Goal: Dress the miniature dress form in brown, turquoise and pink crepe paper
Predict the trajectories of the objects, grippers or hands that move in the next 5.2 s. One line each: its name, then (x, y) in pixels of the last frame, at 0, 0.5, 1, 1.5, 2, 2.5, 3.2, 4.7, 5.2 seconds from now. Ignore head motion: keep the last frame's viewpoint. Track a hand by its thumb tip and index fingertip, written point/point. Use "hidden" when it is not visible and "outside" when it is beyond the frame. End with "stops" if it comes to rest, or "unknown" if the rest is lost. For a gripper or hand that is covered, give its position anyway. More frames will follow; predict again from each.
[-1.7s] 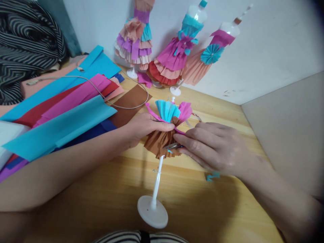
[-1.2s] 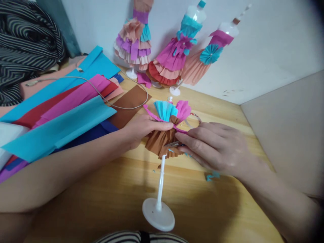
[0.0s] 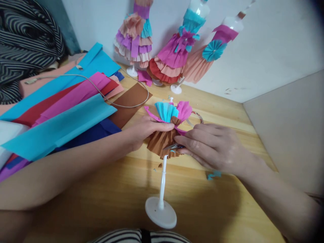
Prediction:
miniature dress form with brown, turquoise and pink paper dress: (167, 135) (167, 136) (167, 137) (166, 137) (167, 136) (168, 136) (166, 135) (159, 152) (159, 152)
blue-handled thread snips: (176, 146) (176, 148) (176, 150) (176, 150) (186, 152) (190, 154) (203, 156) (175, 160) (168, 159)
left hand: (178, 128)/(179, 126) (178, 130)/(178, 128) (178, 130)/(178, 128) (178, 131)/(178, 129) (180, 129)/(179, 128) (184, 128)/(182, 127) (180, 128)/(178, 129) (171, 149)/(171, 151) (171, 149)/(170, 149)
right hand: (181, 146)/(177, 140) (182, 144)/(177, 143) (185, 144)/(178, 144) (182, 145)/(177, 145) (191, 153)/(184, 146) (192, 158)/(205, 168) (197, 164)/(192, 164) (178, 164)/(174, 151) (171, 162)/(167, 151)

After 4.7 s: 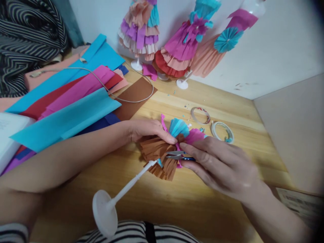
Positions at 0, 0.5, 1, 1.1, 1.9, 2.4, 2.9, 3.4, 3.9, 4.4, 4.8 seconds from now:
blue-handled thread snips: (181, 156) (173, 155) (173, 155) (172, 155) (172, 158) (175, 162) (177, 156) (173, 154) (171, 155) stops
right hand: (183, 160)/(180, 147) (177, 158)/(173, 147) (175, 158)/(174, 145) (174, 157)/(173, 146) (176, 159)/(174, 151) (178, 163)/(177, 153) (179, 159)/(178, 148) (173, 157)/(172, 147) (173, 158)/(171, 149) stops

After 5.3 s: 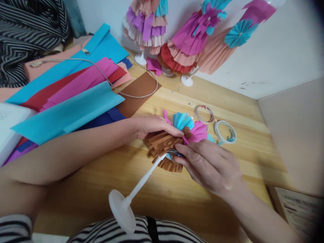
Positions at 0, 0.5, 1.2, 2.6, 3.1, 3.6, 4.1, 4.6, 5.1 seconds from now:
miniature dress form with brown, turquoise and pink paper dress: (169, 142) (169, 141) (170, 139) (173, 138) (179, 126) (179, 119) (178, 120) (175, 128) (176, 133)
blue-handled thread snips: (176, 153) (175, 152) (173, 147) (173, 160) (244, 152) (230, 152) (197, 160) (208, 150) (195, 142)
left hand: (184, 137)/(183, 141) (183, 136)/(184, 139) (187, 132)/(185, 135) (186, 130)/(184, 135) (194, 120)/(191, 123) (191, 109)/(190, 110) (192, 111)/(189, 113) (193, 121)/(188, 123) (197, 126)/(188, 130)
right hand: (178, 154)/(176, 148) (175, 154)/(178, 146) (174, 152)/(175, 143) (178, 162)/(175, 155) (231, 151)/(233, 146) (191, 148)/(205, 137) (186, 139)/(182, 141) (214, 155)/(206, 141) (196, 148)/(197, 137)

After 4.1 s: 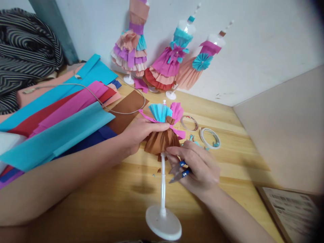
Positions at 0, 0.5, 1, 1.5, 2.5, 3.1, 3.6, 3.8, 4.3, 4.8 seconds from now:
miniature dress form with brown, turquoise and pink paper dress: (163, 135) (162, 142) (162, 146) stops
blue-handled thread snips: (181, 171) (188, 161) (177, 155) (172, 157) (170, 158) (168, 161) stops
left hand: (173, 126)/(171, 128) (175, 135)/(172, 136) (178, 140)/(173, 142) (180, 143)/(172, 144) (179, 145)/(173, 146) (176, 146)/(174, 145) (177, 148)/(173, 146) (176, 146)/(173, 145) (177, 147)/(173, 146) (177, 146)/(170, 145)
right hand: (171, 151)/(167, 154) (192, 166)/(187, 152) (178, 160)/(179, 149) (171, 163)/(174, 150) (168, 162)/(174, 152) (168, 164)/(173, 153) (169, 163)/(173, 154) (169, 163)/(174, 155) stops

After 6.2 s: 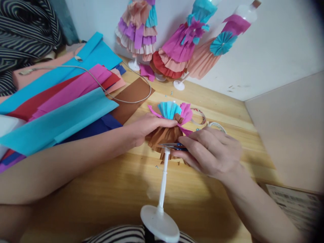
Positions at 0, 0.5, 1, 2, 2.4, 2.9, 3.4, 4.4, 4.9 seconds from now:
miniature dress form with brown, turquoise and pink paper dress: (169, 132) (168, 133) (168, 133) (168, 133) (167, 129) (167, 130) (167, 131) (168, 128) (172, 111)
blue-handled thread snips: (175, 146) (172, 147) (172, 148) (173, 149) (178, 145) (171, 146) (170, 147) (206, 189) (208, 153)
left hand: (179, 123)/(179, 126) (180, 125)/(179, 126) (180, 125)/(179, 126) (180, 124)/(179, 126) (178, 119)/(177, 119) (178, 120)/(177, 121) (178, 121)/(176, 121) (180, 118)/(178, 119) (188, 98)/(183, 102)
right hand: (172, 148)/(181, 143) (170, 150)/(179, 143) (170, 150)/(179, 144) (171, 149)/(180, 146) (172, 147)/(181, 142) (168, 149)/(177, 143) (169, 148)/(176, 144) (193, 183)/(192, 170) (204, 154)/(199, 156)

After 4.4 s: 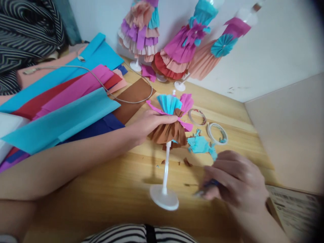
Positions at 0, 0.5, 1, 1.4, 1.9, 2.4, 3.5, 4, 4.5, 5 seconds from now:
miniature dress form with brown, turquoise and pink paper dress: (170, 128) (174, 111) (178, 111) (184, 121) (169, 125) (160, 126) stops
blue-handled thread snips: (208, 188) (209, 153) (222, 120) (216, 132) (192, 124) (179, 126) (190, 124) (198, 134) (181, 152) (179, 153)
left hand: (181, 119)/(180, 120) (191, 99)/(186, 102) (192, 102)/(188, 104) (205, 114)/(191, 117) (173, 107)/(167, 118) (162, 111)/(159, 120) (176, 116)/(169, 119) (174, 113)/(169, 118) (176, 115)/(175, 119) (173, 116)/(172, 118)
right hand: (195, 181)/(193, 169) (205, 154)/(200, 155) (203, 113)/(197, 109) (205, 123)/(200, 128) (183, 122)/(188, 131) (172, 124)/(174, 131) (182, 123)/(179, 124) (189, 128)/(183, 123) (180, 135)/(169, 134) (181, 135)/(167, 133)

